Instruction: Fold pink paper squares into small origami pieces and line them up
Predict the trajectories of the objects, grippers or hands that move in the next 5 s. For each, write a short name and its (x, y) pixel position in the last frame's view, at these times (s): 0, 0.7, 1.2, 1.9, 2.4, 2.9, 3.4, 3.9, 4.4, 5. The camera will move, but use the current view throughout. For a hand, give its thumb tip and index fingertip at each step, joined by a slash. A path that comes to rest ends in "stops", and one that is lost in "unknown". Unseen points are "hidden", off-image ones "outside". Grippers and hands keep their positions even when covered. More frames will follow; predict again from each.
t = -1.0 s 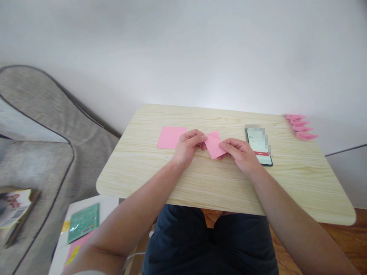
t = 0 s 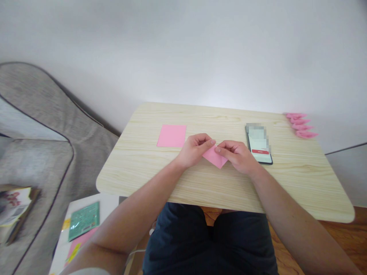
folded pink origami paper: (216, 157) (227, 151) (222, 134) (218, 146) (218, 183) stops
left hand: (218, 141)/(211, 149) (223, 150)/(216, 157) (215, 141)/(212, 148) (212, 142)/(213, 141) (210, 181)/(211, 180) (209, 197)/(217, 195) (209, 198)/(215, 196) (210, 200)/(220, 194) (209, 202)/(219, 195) (211, 205)/(219, 196)
right hand: (216, 150)/(217, 156) (228, 137)/(230, 144) (227, 137)/(225, 143) (229, 150)/(227, 140) (229, 195)/(223, 193) (225, 193)/(224, 191) (223, 189)/(227, 190) (224, 189)/(227, 191) (229, 189)/(228, 189) (230, 204)/(226, 192)

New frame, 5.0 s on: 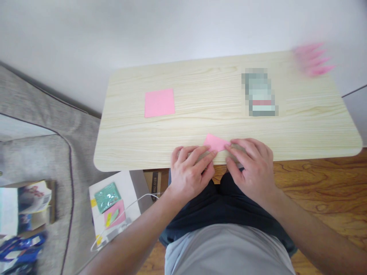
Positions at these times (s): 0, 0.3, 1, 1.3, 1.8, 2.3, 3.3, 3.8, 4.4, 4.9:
folded pink origami paper: (216, 143) (217, 144) (217, 151) (218, 151) (217, 149) (217, 148) (217, 158) (218, 157) stops
left hand: (210, 163)/(218, 154) (211, 164)/(218, 155) (212, 167)/(218, 161) (214, 165)/(219, 161) (215, 157)/(212, 158) (213, 155)/(210, 159) (207, 161)/(215, 151) (212, 163)/(215, 156) (213, 159)/(213, 157) (208, 160)/(210, 158)
right hand: (229, 159)/(224, 148) (226, 166)/(226, 150) (223, 148)/(222, 145) (224, 149)/(220, 149) (223, 154)/(221, 150) (223, 156)/(223, 156) (220, 149)/(215, 153) (227, 165)/(221, 159) (230, 157)/(230, 157) (230, 158)/(231, 157)

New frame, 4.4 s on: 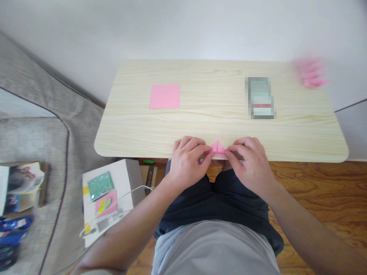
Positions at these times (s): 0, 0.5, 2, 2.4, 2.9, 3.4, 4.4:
right hand: (228, 153)/(228, 153) (228, 154)/(229, 153) (220, 150)/(223, 151) (221, 149)/(226, 152) (224, 149)/(229, 151) (229, 150)/(230, 147) (233, 157)/(230, 156)

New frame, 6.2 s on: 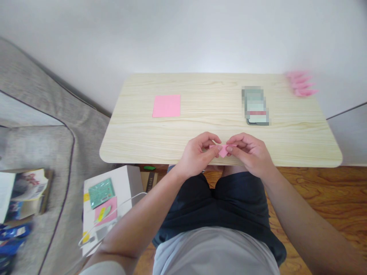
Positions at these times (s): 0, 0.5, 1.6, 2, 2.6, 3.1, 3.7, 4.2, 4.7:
folded pink origami paper: (222, 150) (222, 151) (218, 127) (216, 87) (207, 88) (204, 92) (203, 92) (203, 94) (204, 95)
left hand: (223, 147)/(221, 144) (223, 148)/(221, 148) (214, 120)/(213, 124) (216, 87)/(211, 82) (209, 88)/(204, 94) (209, 94)/(207, 92) (210, 91)/(206, 93) (212, 91)/(207, 94) (212, 95)/(208, 95)
right hand: (227, 149)/(227, 144) (225, 149)/(225, 147) (223, 128)/(221, 128) (218, 87)/(220, 90) (209, 87)/(210, 80) (211, 92)/(212, 93) (211, 96)/(213, 93) stops

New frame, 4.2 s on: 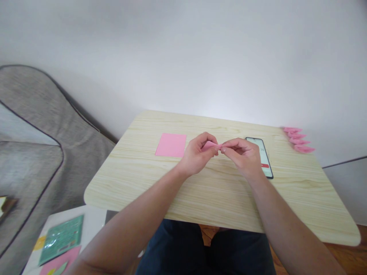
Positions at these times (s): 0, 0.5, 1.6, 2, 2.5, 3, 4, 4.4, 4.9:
folded pink origami paper: (213, 146) (213, 147) (215, 146) (216, 146) (214, 143) (216, 144) (229, 198) (227, 204) (231, 216)
left hand: (222, 147)/(217, 147) (221, 150)/(217, 148) (220, 148)/(218, 149) (220, 148)/(219, 147) (219, 146)/(216, 143) (218, 142)/(217, 145) (228, 202)/(232, 206) (228, 206)/(229, 206) (227, 214)/(228, 208)
right hand: (221, 149)/(222, 148) (220, 150)/(221, 145) (225, 146)/(225, 145) (224, 147)/(225, 147) (223, 147)/(224, 144) (223, 150)/(224, 147) (240, 218)/(235, 211) (237, 227)/(232, 216) (239, 231)/(236, 229)

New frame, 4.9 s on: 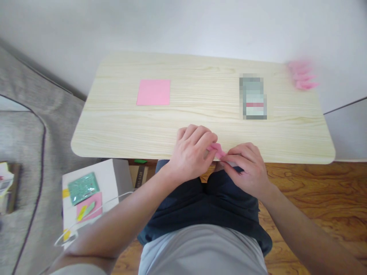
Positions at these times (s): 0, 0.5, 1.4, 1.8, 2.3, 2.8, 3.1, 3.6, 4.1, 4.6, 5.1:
left hand: (214, 149)/(215, 143) (219, 161)/(220, 161) (217, 162)/(220, 162) (215, 162)/(219, 163) (213, 163)/(218, 163) (219, 154)/(213, 154) (216, 152)/(213, 154) (208, 159)/(212, 160) (208, 156)/(210, 158) stops
right hand: (225, 162)/(222, 160) (228, 162)/(225, 157) (226, 158)/(225, 157) (224, 157)/(226, 158) (221, 155)/(224, 155) (220, 164)/(219, 162) (219, 162)/(217, 161) (217, 160)/(216, 161) (216, 162)/(215, 161) (215, 163)/(212, 160) (214, 160)/(216, 161)

